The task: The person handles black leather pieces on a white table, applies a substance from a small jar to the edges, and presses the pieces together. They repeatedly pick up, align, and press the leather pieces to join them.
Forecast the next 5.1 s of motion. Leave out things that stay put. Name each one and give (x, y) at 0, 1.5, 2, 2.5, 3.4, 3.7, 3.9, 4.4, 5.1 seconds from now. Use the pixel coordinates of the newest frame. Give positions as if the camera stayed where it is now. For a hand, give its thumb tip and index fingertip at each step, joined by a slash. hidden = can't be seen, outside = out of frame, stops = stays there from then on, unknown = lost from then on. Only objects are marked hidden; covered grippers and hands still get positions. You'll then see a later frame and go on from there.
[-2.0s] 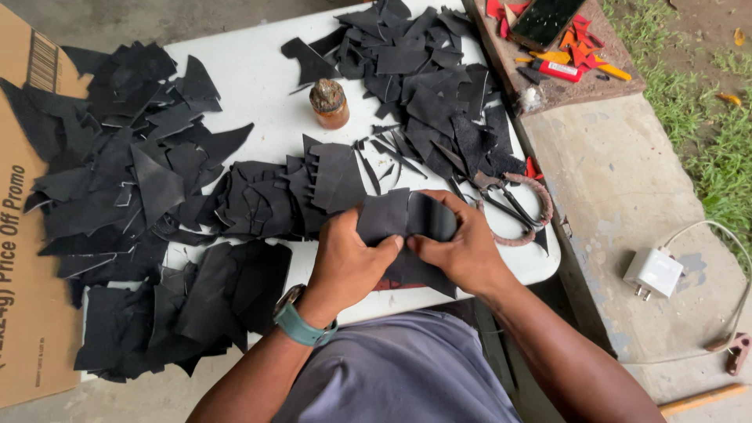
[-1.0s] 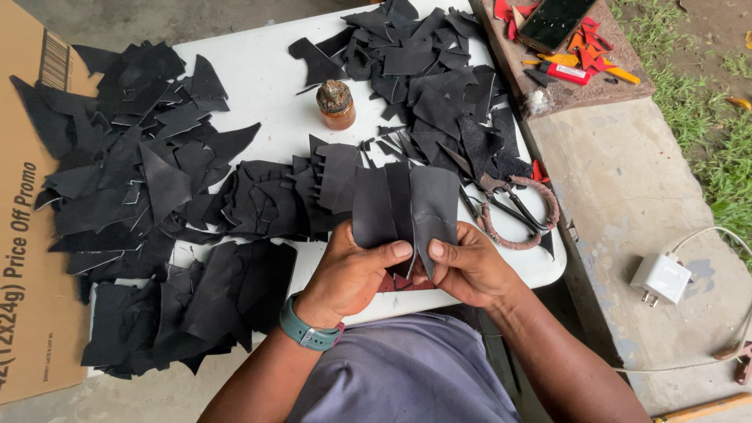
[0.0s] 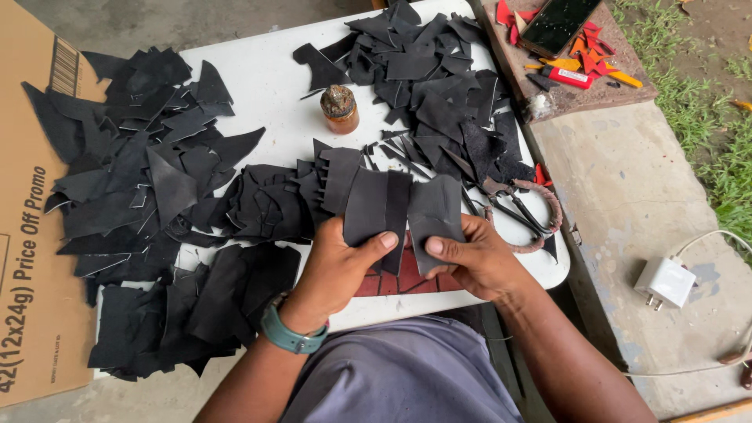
black leather piece with a seam strip: (377, 211) (372, 200) (376, 204) (379, 204) (379, 238) (379, 239) (381, 239) (383, 243) (381, 251)
plain black leather piece: (436, 220) (429, 200) (429, 203) (431, 204) (427, 241) (428, 241) (430, 241) (434, 243) (430, 252)
left hand: (395, 236)/(398, 227) (395, 247)/(387, 200) (399, 243)/(383, 198) (397, 229)/(388, 218) (396, 242)/(403, 227) (397, 243)/(405, 224) (395, 241)/(402, 228) (397, 241)/(399, 230) (401, 250)/(404, 236)
right hand: (432, 242)/(422, 233) (423, 247)/(418, 232) (410, 248)/(410, 224) (417, 231)/(411, 225) (416, 246)/(417, 200) (417, 246)/(417, 209) (417, 247)/(420, 210) (417, 242)/(421, 208) (417, 252)/(412, 227)

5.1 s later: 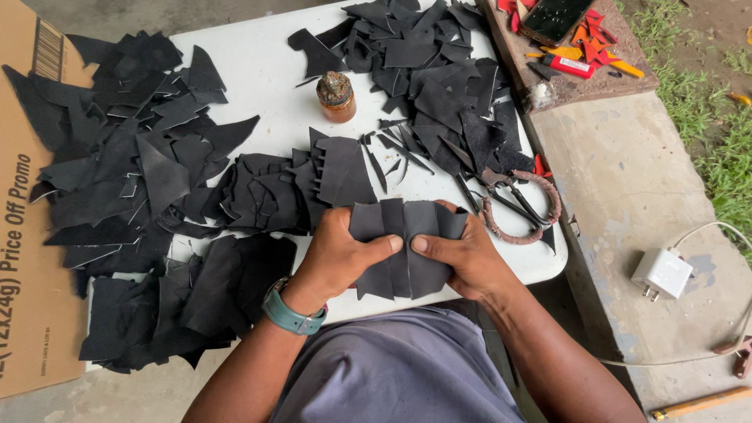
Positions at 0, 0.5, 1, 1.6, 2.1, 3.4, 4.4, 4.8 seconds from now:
black leather piece with a seam strip: (380, 241) (382, 233) (383, 233) (382, 229) (383, 232) (384, 226) (379, 221) (373, 235)
plain black leather piece: (430, 242) (427, 233) (434, 234) (424, 230) (423, 221) (419, 216) (414, 212) (415, 227)
left hand: (400, 240)/(403, 226) (401, 225)/(401, 213) (402, 242)/(406, 208) (394, 237)/(390, 218) (389, 229)/(371, 186) (391, 241)/(380, 198) (382, 239)/(371, 189) (373, 224)/(350, 167)
right hand: (417, 242)/(411, 216) (407, 233)/(425, 199) (418, 241)/(414, 210) (403, 243)/(411, 221) (432, 222)/(457, 167) (421, 278)/(405, 242) (435, 278)/(424, 263) (433, 228)/(443, 184)

